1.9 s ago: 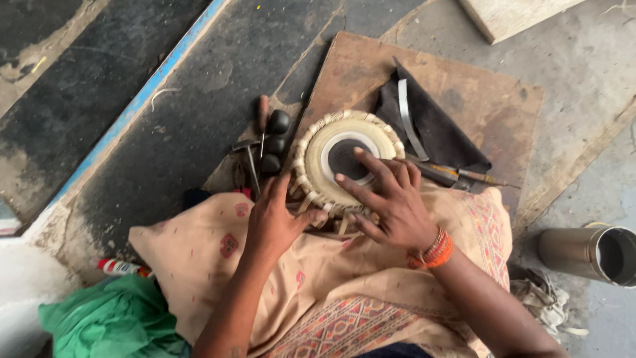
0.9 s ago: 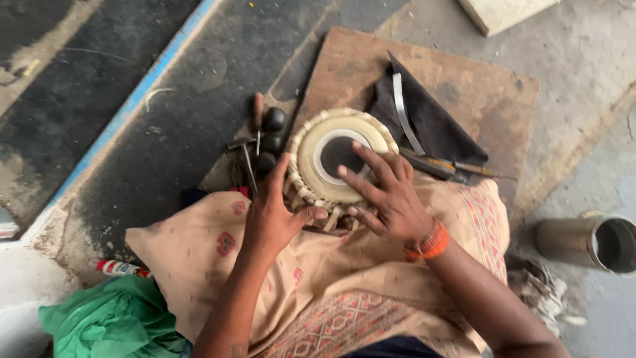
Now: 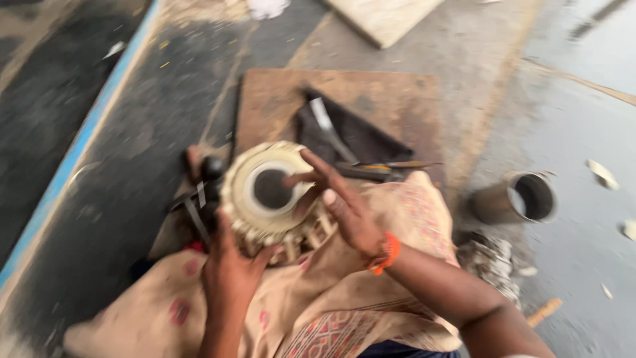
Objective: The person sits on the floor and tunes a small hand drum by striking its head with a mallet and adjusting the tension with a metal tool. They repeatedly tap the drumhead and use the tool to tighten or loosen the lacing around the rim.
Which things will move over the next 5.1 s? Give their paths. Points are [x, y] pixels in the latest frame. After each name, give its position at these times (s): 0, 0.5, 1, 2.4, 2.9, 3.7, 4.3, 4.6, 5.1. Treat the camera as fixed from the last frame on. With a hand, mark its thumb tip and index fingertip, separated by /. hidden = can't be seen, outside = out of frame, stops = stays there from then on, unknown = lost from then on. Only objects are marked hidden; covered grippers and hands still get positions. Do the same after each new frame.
small tabla drum with laced rim: [277, 201] [249, 197] [267, 201] [281, 205] [287, 201] [322, 189] [324, 189] [321, 187] [318, 187]
left hand: [275, 251]/[215, 214] [184, 190]/[177, 191] [231, 133]/[226, 131] [292, 143]/[290, 136] [300, 140]/[300, 123] [288, 149]/[294, 139] [283, 152]/[289, 140] [279, 150]/[289, 142] [279, 154]/[277, 141]
right hand: [296, 230]/[277, 188] [248, 237]/[225, 208] [277, 238]/[255, 207] [312, 243]/[315, 171] [316, 230]/[319, 165] [304, 162]/[304, 151] [283, 147]/[276, 130] [289, 145]/[282, 128] [306, 210]/[292, 195]

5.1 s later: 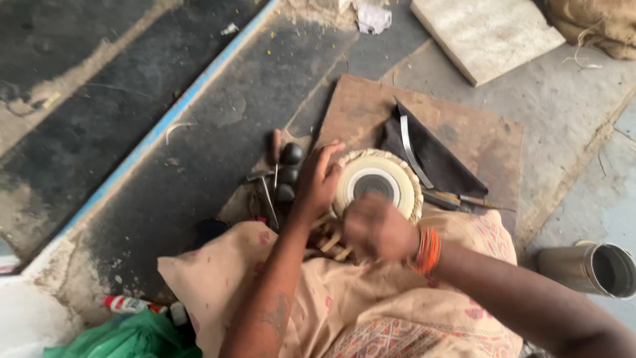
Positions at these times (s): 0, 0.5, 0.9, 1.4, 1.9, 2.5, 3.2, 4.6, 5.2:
small tabla drum with laced rim: [370, 201] [360, 207] [351, 206] [349, 203] [346, 203] [351, 203] [352, 207] [353, 205] [351, 211]
left hand: [340, 159]/[341, 147] [320, 162]/[321, 155] [313, 156]/[326, 157] [312, 157]/[320, 156] [308, 154]/[319, 154] [314, 154]/[321, 154] [315, 158]/[321, 159] [315, 161]/[324, 159] [310, 166]/[318, 163]
right hand: [353, 220]/[343, 202] [338, 169]/[333, 150] [337, 195]/[327, 178] [343, 186]/[338, 167] [330, 189]/[322, 171] [325, 171]/[322, 163] [338, 167]/[330, 154] [347, 197]/[338, 177] [323, 163]/[322, 147]

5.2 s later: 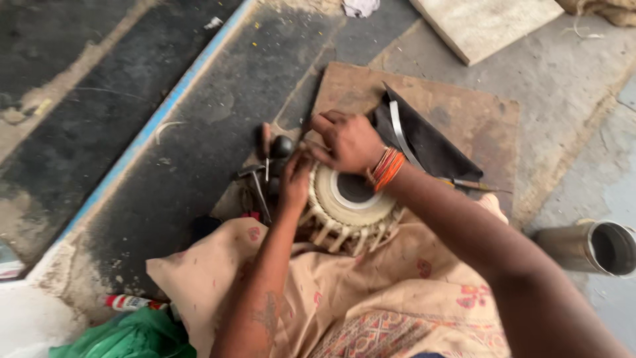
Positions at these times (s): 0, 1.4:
small tabla drum with laced rim: [350, 199] [359, 183]
left hand: [306, 156]/[315, 153] [318, 141]/[324, 142]
right hand: [318, 153]/[316, 137] [353, 153]/[346, 127]

